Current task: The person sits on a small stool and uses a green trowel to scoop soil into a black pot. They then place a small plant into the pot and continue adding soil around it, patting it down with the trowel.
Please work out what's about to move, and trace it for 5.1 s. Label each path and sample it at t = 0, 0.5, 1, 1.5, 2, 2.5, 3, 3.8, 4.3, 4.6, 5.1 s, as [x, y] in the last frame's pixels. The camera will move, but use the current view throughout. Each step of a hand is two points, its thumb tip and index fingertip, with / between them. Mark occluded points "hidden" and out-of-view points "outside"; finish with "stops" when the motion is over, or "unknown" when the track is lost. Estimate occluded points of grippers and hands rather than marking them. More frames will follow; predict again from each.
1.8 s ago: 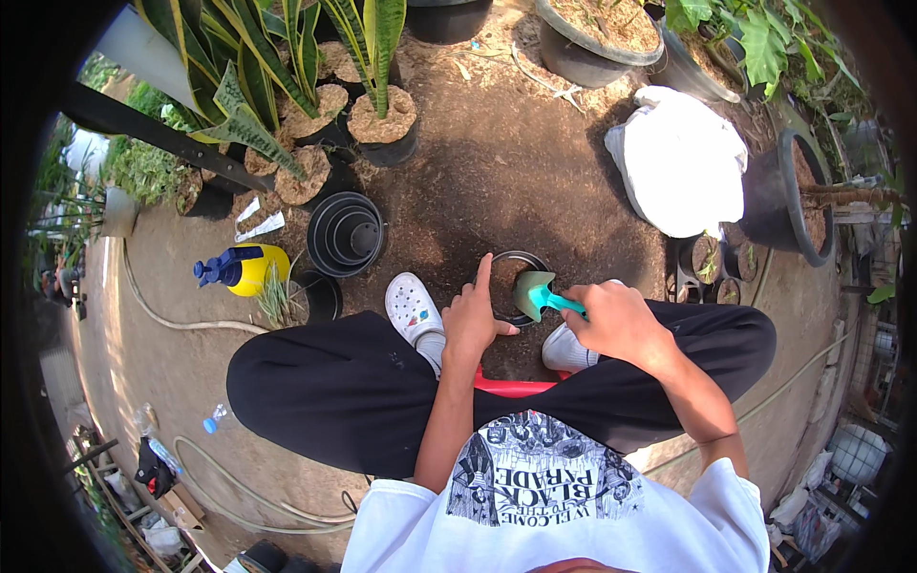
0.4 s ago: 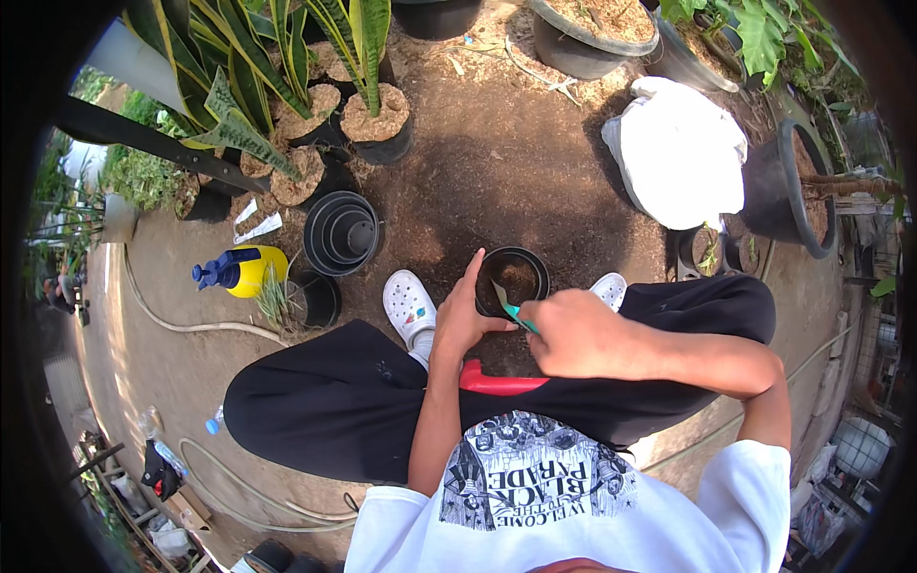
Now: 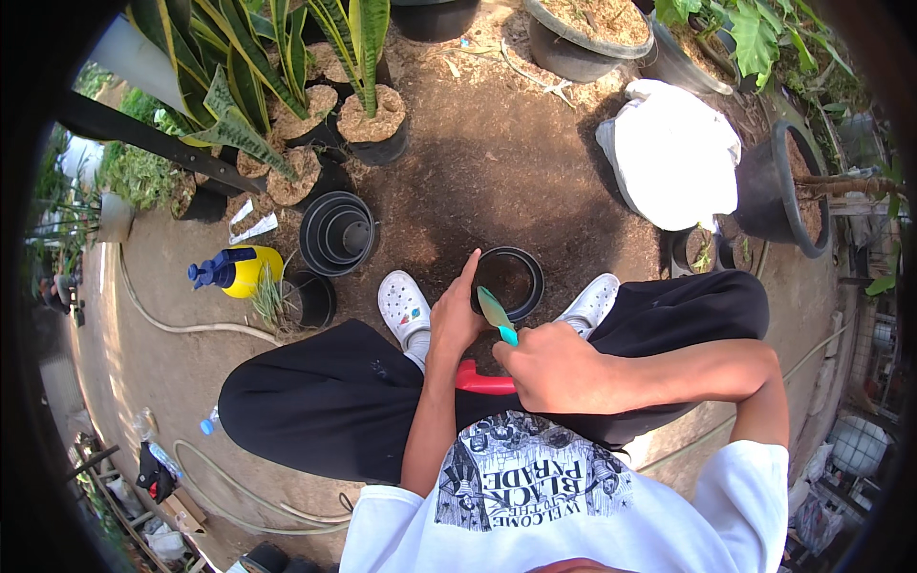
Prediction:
green garden trowel: [503, 324] [517, 296] [519, 291] [499, 285] [503, 287] [520, 292] [523, 244] [517, 288] [510, 271] [511, 265] [521, 281]
right hand: [525, 377]/[518, 361] [551, 315]/[541, 296] [540, 309]/[531, 296] [506, 295]/[510, 295] [528, 304]/[522, 302] [544, 308]/[535, 308] [530, 211]/[531, 235] [533, 297]/[539, 307] [528, 259]/[518, 278] [527, 254]/[521, 272] [539, 292]/[538, 300]

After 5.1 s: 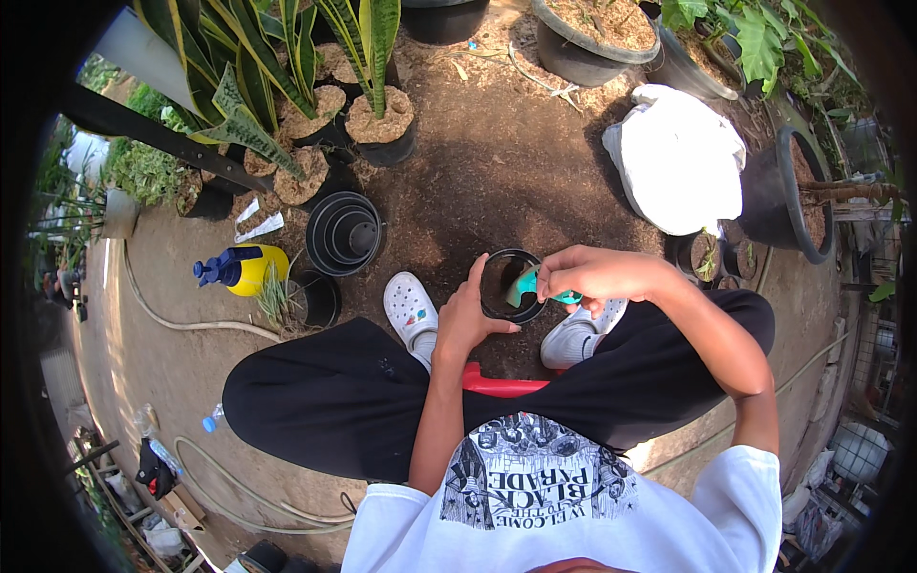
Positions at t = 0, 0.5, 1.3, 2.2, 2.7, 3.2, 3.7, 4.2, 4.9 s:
right hand: [546, 294]/[544, 303] [586, 301]/[563, 276] [580, 303]/[561, 283] stops

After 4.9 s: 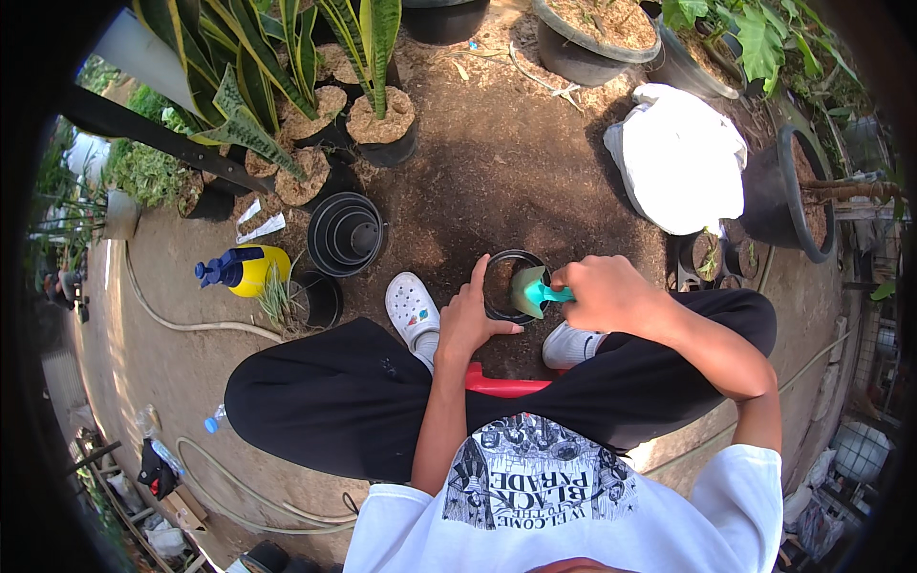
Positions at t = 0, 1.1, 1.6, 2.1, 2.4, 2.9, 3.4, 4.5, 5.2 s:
right hand: [580, 308]/[561, 287] [578, 308]/[561, 290] [581, 300]/[561, 280] [585, 305]/[567, 283] [578, 304]/[562, 286] [573, 319]/[560, 302] [575, 310]/[559, 293] [567, 317]/[567, 310] [585, 310]/[574, 297]

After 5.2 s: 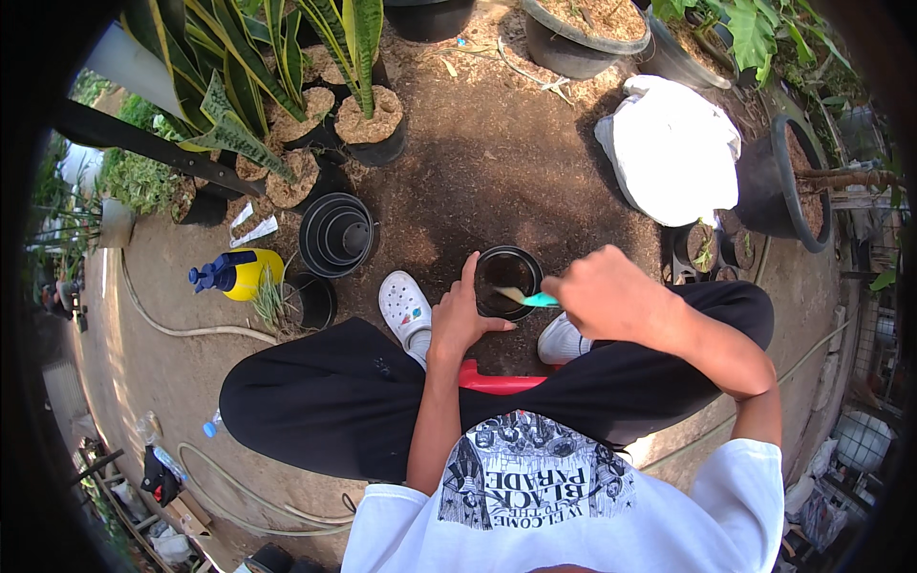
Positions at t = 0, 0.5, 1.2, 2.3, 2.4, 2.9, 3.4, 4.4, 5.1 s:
green garden trowel: [527, 299] [522, 310] [520, 299] [521, 287] [525, 283] [534, 274] [564, 221] [562, 196] [561, 247]
right hand: [576, 304]/[565, 292] [564, 335]/[556, 325] [561, 308]/[548, 304] [565, 288]/[553, 276] [567, 286]/[555, 274] [576, 278]/[561, 265] [619, 219]/[608, 210] [576, 226]/[572, 217] [563, 252]/[555, 252]

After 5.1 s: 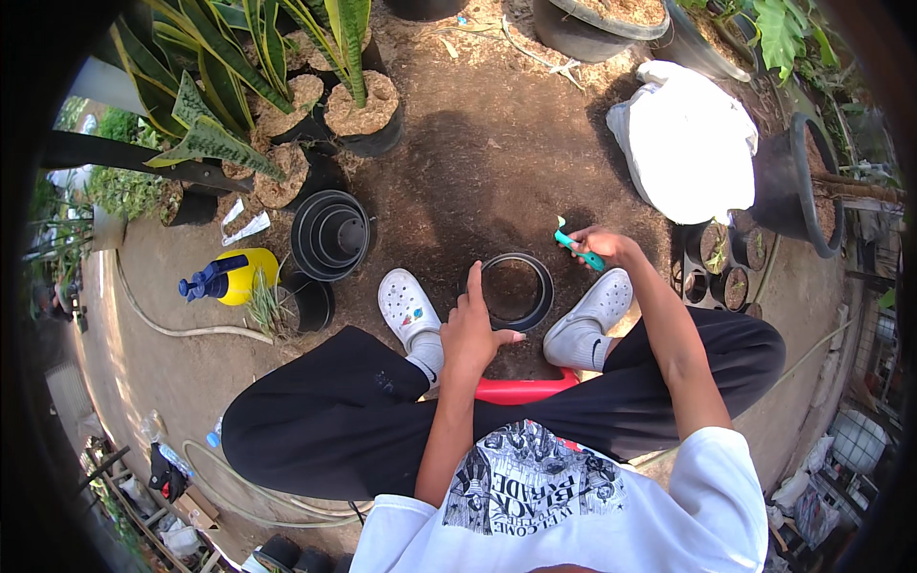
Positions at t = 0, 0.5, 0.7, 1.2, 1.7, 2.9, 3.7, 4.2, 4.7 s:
green garden trowel: [567, 241] [558, 207] [555, 212] [596, 268] [553, 302] [542, 308] [542, 279] [537, 311] [543, 277]
left hand: [515, 340]/[471, 264] [517, 337]/[472, 262] [517, 335]/[471, 260] [519, 334]/[467, 257] [521, 333]/[468, 257] [519, 332]/[481, 250] stops
right hand: [570, 245]/[561, 245] [569, 231]/[560, 231] [575, 230]/[562, 228] [631, 294]/[615, 293] [580, 309]/[572, 324] [590, 332]/[589, 322] [588, 299]/[582, 283] [582, 325]/[569, 308] [589, 295]/[578, 278]

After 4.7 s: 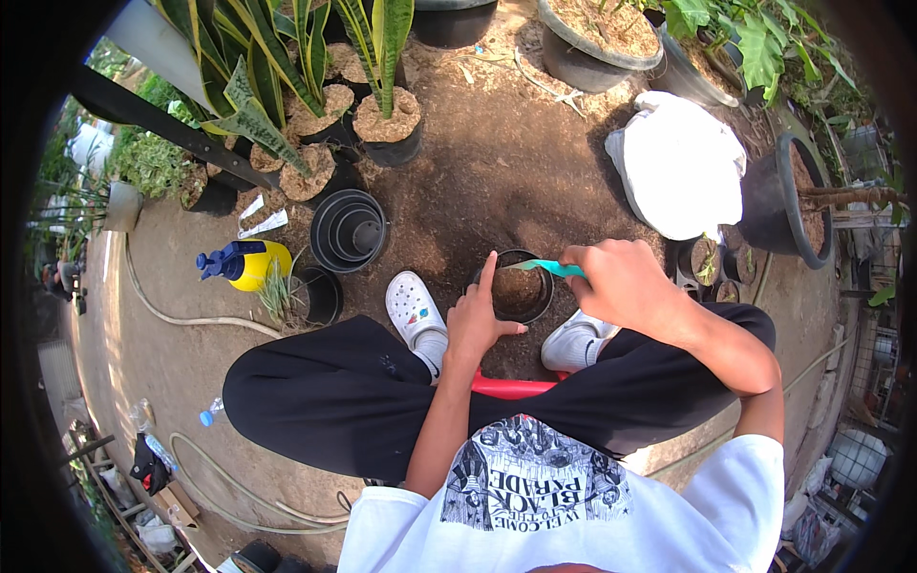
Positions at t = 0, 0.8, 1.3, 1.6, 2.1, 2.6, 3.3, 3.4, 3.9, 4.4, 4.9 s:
green garden trowel: [545, 265] [530, 280] [530, 290] [556, 304] [549, 291] [533, 283] [550, 270] [555, 266] [529, 293] [542, 267] [526, 272]
right hand: [585, 281]/[575, 268] [579, 304]/[561, 288] [579, 309]/[557, 297] [607, 322]/[597, 317] [601, 311]/[580, 294] [568, 301]/[556, 282] [587, 284]/[583, 268] [594, 281]/[588, 265] [568, 314]/[553, 294] [589, 296]/[569, 278] [579, 294]/[555, 279]

